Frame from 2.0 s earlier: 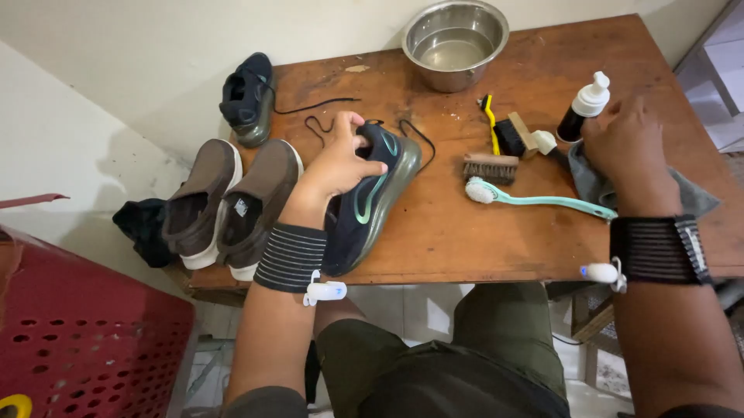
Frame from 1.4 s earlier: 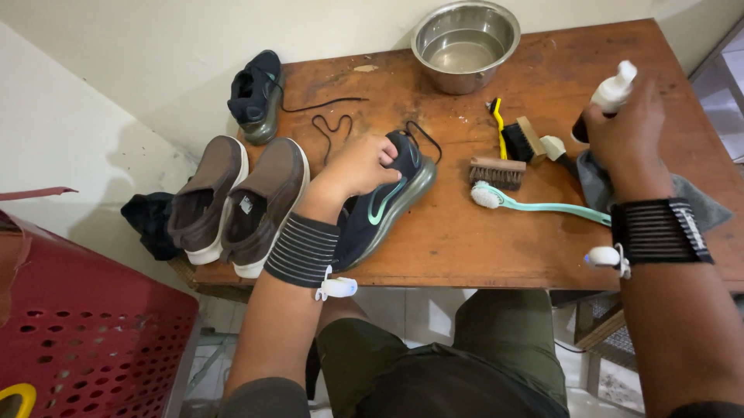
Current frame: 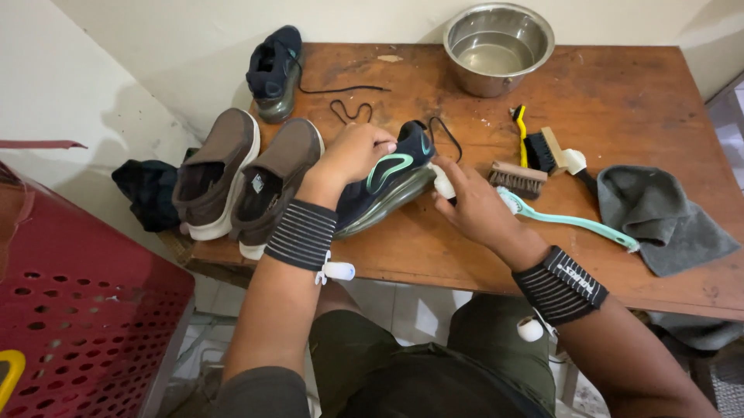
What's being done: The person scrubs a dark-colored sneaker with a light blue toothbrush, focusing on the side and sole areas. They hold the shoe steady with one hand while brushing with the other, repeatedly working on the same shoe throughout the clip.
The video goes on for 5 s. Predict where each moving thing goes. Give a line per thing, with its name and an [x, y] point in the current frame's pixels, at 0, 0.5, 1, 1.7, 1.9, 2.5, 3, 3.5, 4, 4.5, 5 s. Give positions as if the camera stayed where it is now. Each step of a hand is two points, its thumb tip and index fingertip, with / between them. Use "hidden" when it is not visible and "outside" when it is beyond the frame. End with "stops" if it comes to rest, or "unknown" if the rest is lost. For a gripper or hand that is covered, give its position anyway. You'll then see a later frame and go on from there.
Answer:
black foam pump bottle with white top: [448, 192] [447, 188] [527, 140] [623, 139] stops
light blue long-handled brush: [568, 219] [568, 219] [568, 219] [568, 219] [568, 219] [541, 207] [510, 160] [500, 173] [467, 179] [456, 183] [471, 178]
left hand: [391, 147]/[393, 153] [385, 147]/[389, 149] [383, 144]/[383, 151] [390, 136]/[367, 146] [391, 137]/[369, 148] [381, 147]/[383, 154] stops
right hand: [434, 197]/[431, 161] [434, 195]/[432, 157] [507, 144]/[540, 93] [611, 136]/[678, 99] [634, 135]/[689, 108] [511, 210]/[503, 190] [491, 163]/[494, 172] [491, 178]/[481, 176] [463, 195]/[444, 197] [452, 198]/[423, 196] [458, 195]/[446, 197]

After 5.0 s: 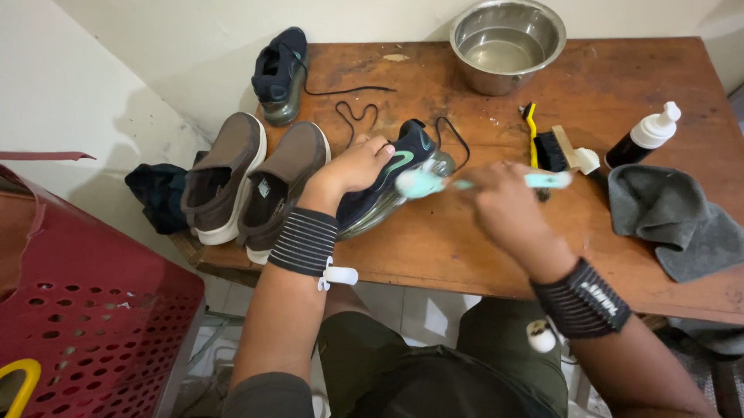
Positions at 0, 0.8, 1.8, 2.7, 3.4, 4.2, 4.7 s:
dark navy sneaker with green swoosh: [387, 178] [386, 181] [387, 179] [386, 182] [380, 196] [390, 189] [390, 187]
light blue long-handled brush: [481, 182] [502, 169] [473, 182] [477, 192] [507, 164] [483, 188] [483, 193]
left hand: [391, 151]/[389, 155] [391, 150]/[389, 154] [389, 149]/[386, 154] [389, 149]/[386, 155] [367, 152]/[365, 161] [392, 146]/[386, 156] [394, 146]/[388, 158]
right hand: [468, 198]/[456, 201] [497, 181]/[482, 183] [467, 199]/[450, 201] [463, 210]/[450, 207] [503, 175]/[486, 176] [478, 201]/[461, 202] [475, 207]/[459, 204]

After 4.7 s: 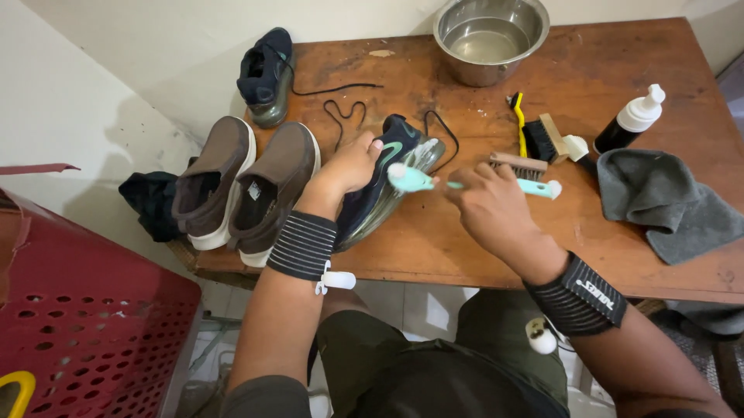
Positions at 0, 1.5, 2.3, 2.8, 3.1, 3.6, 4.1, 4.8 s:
light blue long-handled brush: [473, 185] [501, 147] [489, 171] [471, 187] [498, 162] [509, 162] [486, 185] [499, 176]
right hand: [464, 199]/[448, 197] [487, 158]/[473, 155] [482, 186]/[461, 184] [465, 201]/[446, 203] [481, 175]/[468, 170] [491, 177]/[477, 174] [481, 186]/[466, 188] [490, 180]/[488, 184]

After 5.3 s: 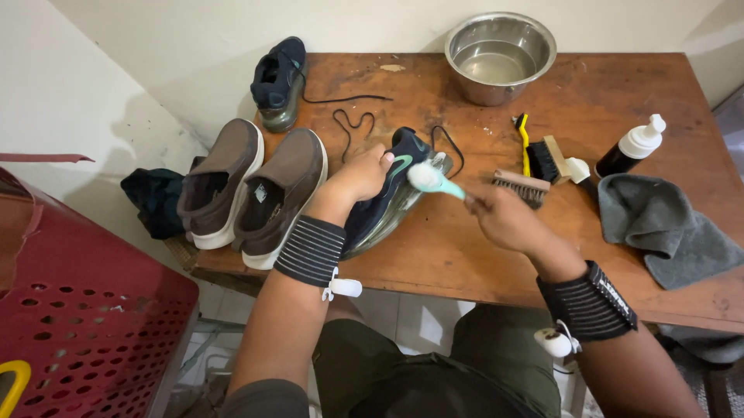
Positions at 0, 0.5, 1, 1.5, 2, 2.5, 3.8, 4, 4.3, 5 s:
light blue long-handled brush: [481, 203] [467, 219] [462, 227] [488, 205] [491, 197] [474, 201] [447, 199] [471, 184] [433, 213] [460, 189]
left hand: [391, 153]/[384, 166] [388, 155]/[381, 169] [385, 153]/[379, 165] [386, 160]/[380, 165] [390, 162]/[386, 160] [388, 161]/[385, 162] [389, 163]/[385, 159] stops
right hand: [477, 207]/[462, 207] [455, 219]/[439, 217] [448, 228]/[435, 227] [480, 211]/[470, 214] [480, 203]/[468, 200] [468, 213]/[449, 216] [452, 212]/[424, 214] [469, 198]/[449, 200] [436, 228]/[411, 233] [458, 205]/[431, 209]

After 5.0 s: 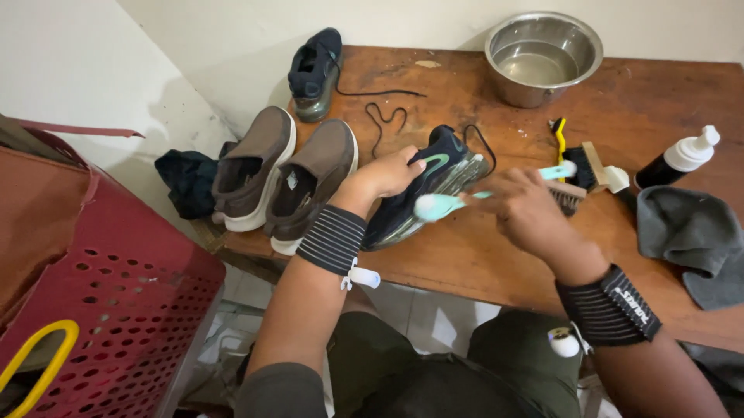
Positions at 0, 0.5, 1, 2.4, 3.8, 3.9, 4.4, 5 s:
light blue long-handled brush: [495, 190] [480, 199] [468, 208] [474, 183] [507, 181] [502, 186] [495, 186] [461, 208]
right hand: [492, 206]/[464, 208] [480, 209]/[452, 217] [464, 219]/[442, 227] [467, 191]/[445, 201] [503, 192]/[479, 195] [498, 198]/[478, 204] [491, 196]/[466, 201] [450, 220]/[434, 229]

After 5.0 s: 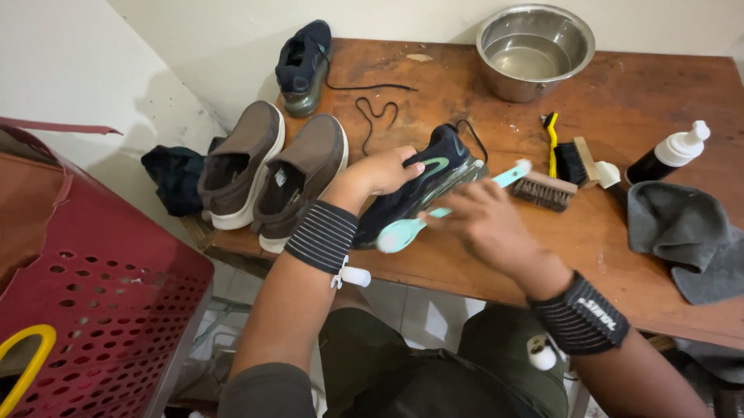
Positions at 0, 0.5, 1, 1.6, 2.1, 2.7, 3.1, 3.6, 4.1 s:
light blue long-handled brush: [453, 204] [441, 214] [511, 176] [520, 169] [520, 169] [505, 177] [459, 205] [503, 179] [545, 164]
right hand: [443, 216]/[427, 225] [431, 222]/[416, 230] [503, 189]/[487, 194] [513, 178]/[498, 185] [513, 183]/[497, 186] [502, 192]/[480, 195] [463, 217]/[435, 223] [500, 194]/[480, 203] [529, 181]/[516, 183]

